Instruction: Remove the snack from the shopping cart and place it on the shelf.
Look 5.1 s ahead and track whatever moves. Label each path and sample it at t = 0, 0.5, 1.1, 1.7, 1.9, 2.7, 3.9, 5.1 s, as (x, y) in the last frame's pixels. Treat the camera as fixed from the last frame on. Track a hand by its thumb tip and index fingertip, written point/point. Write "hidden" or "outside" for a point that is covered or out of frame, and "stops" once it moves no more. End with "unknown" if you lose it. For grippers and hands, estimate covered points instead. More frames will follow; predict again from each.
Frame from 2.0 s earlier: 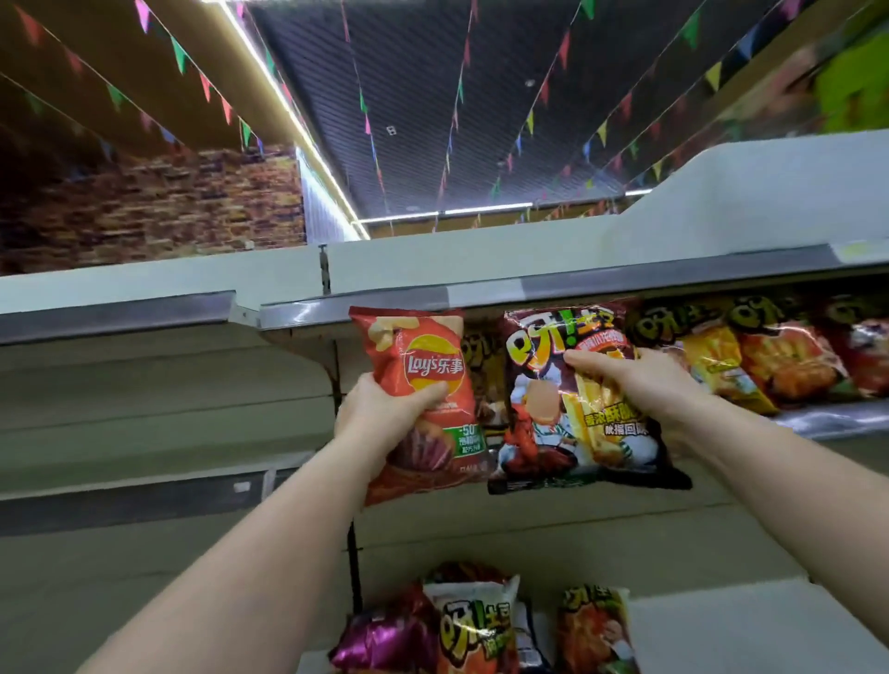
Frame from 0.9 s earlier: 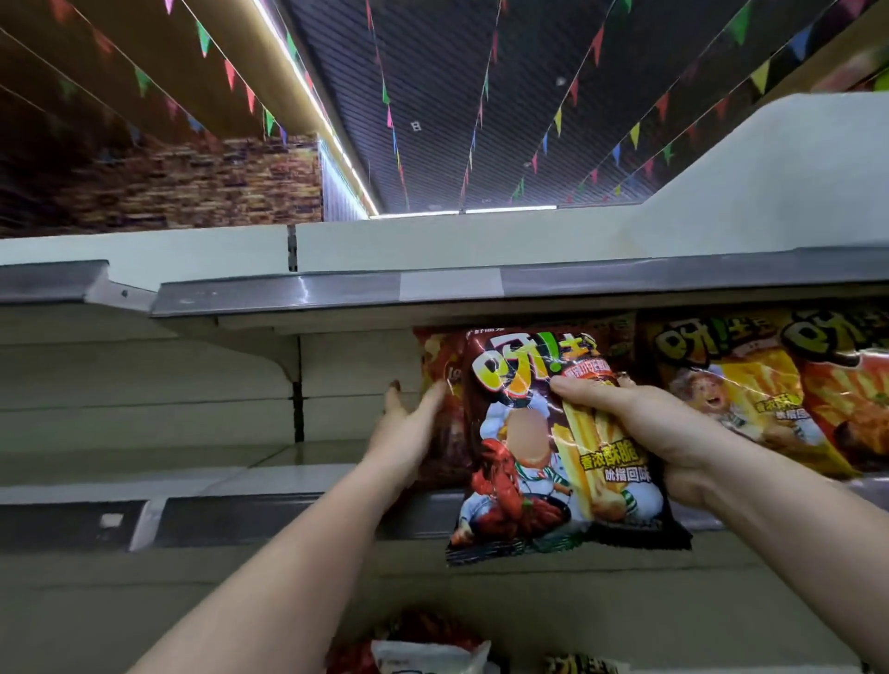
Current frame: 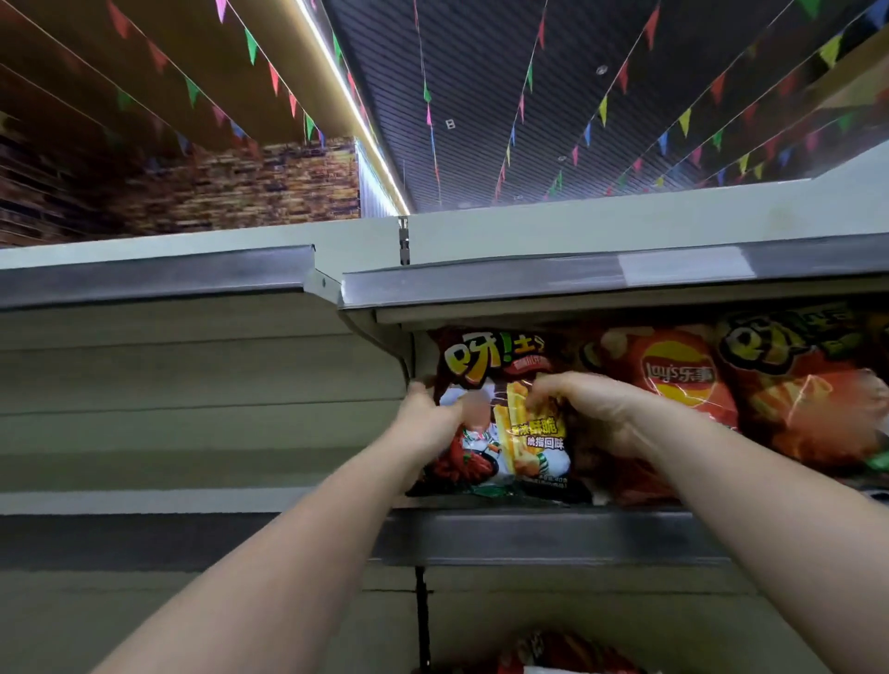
dark red potato stick bag: (500, 413) (497, 398) (496, 395) (490, 394) (490, 394) hidden hidden hidden
left hand: (488, 386)/(430, 378) (484, 388)/(470, 385) (483, 406)/(479, 413) (378, 426)/(382, 426) (249, 491)/(257, 485) outside unknown
right hand: (510, 408)/(517, 411) (514, 395)/(517, 383) (523, 405)/(521, 417) (390, 431)/(378, 427) (258, 511)/(237, 510) outside unknown

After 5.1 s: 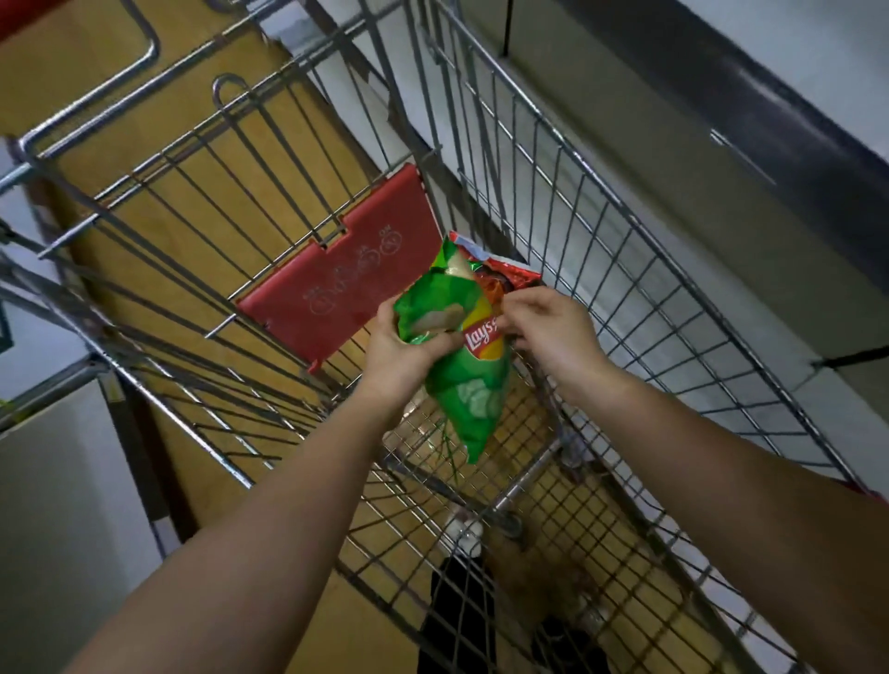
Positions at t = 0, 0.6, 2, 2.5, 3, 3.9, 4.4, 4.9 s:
green Lay's chip bag: (458, 345) (482, 339) (414, 344) (415, 339) (414, 392) (427, 398) (420, 390) (395, 389)
orange potato stick bag: (497, 274) (497, 274) (474, 307) (500, 331) (504, 383) (501, 408) (492, 405) (501, 343)
left hand: (459, 337)/(425, 301) (489, 298)/(473, 289) (434, 331)/(387, 317) (440, 336)/(383, 321) (438, 380)/(385, 370) (448, 385)/(393, 378) (444, 381)/(392, 368) (427, 368)/(335, 352)
right hand: (499, 302)/(494, 297) (514, 314)/(503, 309) (487, 297)/(506, 297) (508, 359)/(500, 362) (498, 417)/(465, 435) (472, 393)/(495, 387) (472, 403)/(490, 382) (490, 368)/(525, 303)

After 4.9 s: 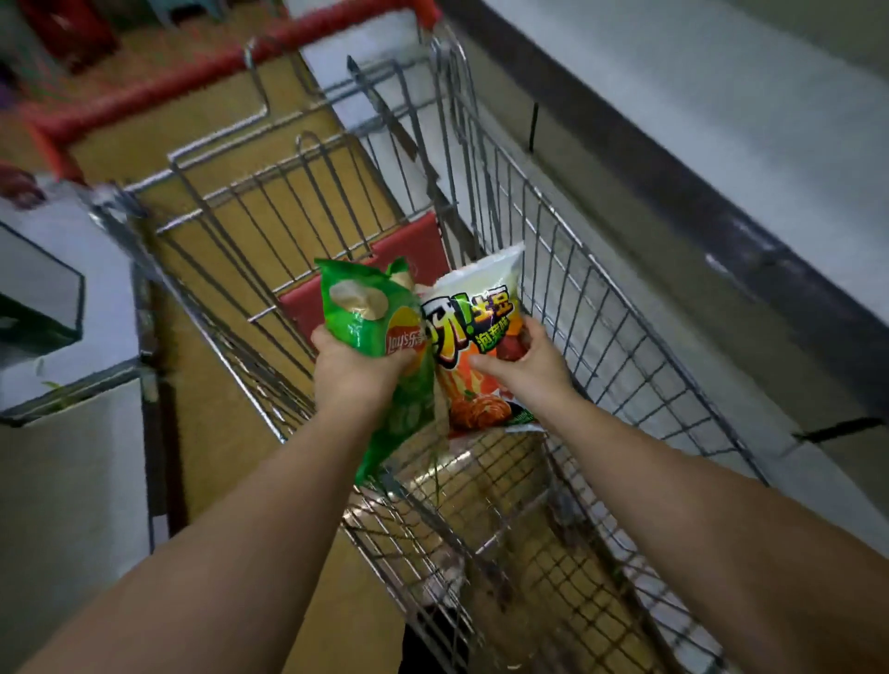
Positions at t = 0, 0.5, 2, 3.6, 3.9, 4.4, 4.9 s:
green Lay's chip bag: (386, 359) outside hidden hidden hidden hidden hidden
orange potato stick bag: (479, 345) (475, 36) hidden hidden hidden hidden hidden
left hand: (412, 343)/(345, 326) outside unknown
right hand: (465, 357)/(503, 316) (423, 1)/outside unknown

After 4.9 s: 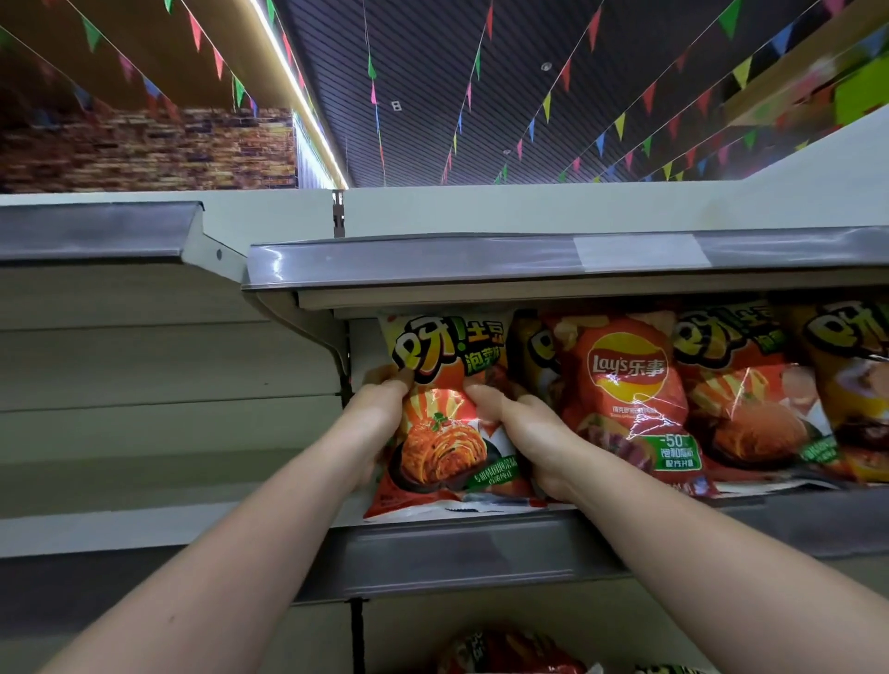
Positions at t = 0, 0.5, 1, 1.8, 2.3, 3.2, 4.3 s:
red Lay's chip bag: (629, 400) (629, 400) (615, 408) (597, 402) (617, 410) stops
left hand: (405, 369)/(412, 384) (408, 371)/(413, 392) (425, 374)/(383, 377) (444, 405)/(397, 380) (437, 625)/(436, 577) outside outside/(573, 666)
right hand: (455, 385)/(472, 405) (517, 386)/(540, 328) (642, 375)/(644, 331) (583, 400)/(613, 352) outside/(555, 654) outside outside

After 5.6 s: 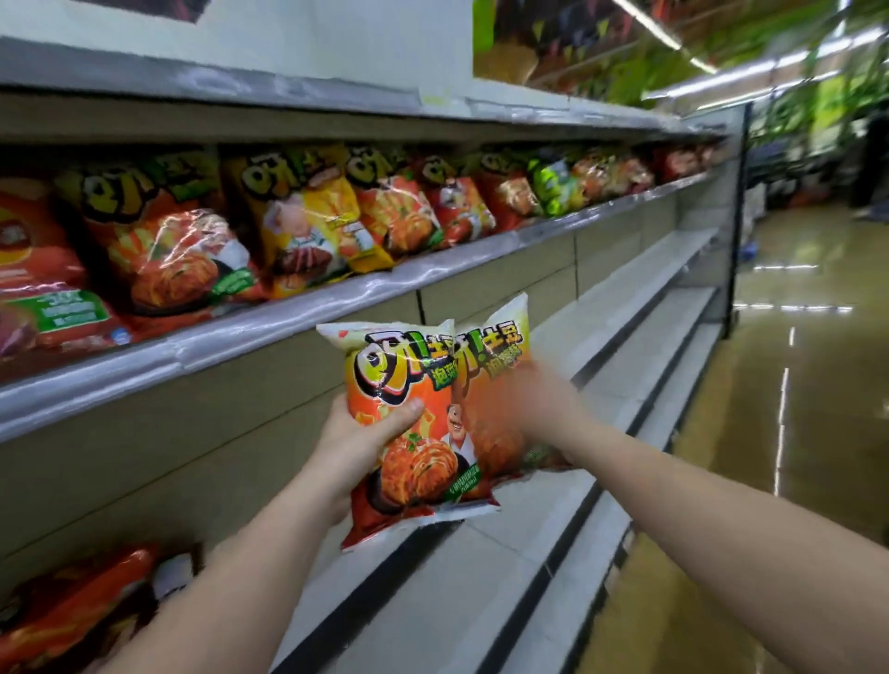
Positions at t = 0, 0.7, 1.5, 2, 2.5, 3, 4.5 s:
orange potato stick bag: (407, 428) (676, 283) (694, 213) (703, 206) (696, 190) (689, 166) (667, 158)
orange potato stick bag: (503, 396) (791, 253) (777, 199) (762, 188) (744, 173) (721, 157) (668, 161)
left hand: (427, 405)/(391, 385) (724, 253)/(636, 249) (728, 194)/(685, 190) (721, 189)/(688, 188) (710, 175)/(690, 176) (698, 154)/(678, 161) (666, 154)/(645, 148)
right hand: (473, 405)/(503, 367) (761, 253)/(783, 222) (758, 198)/(786, 185) (746, 187)/(760, 180) (735, 170)/(747, 169) (711, 153)/(708, 154) (658, 157)/(650, 162)

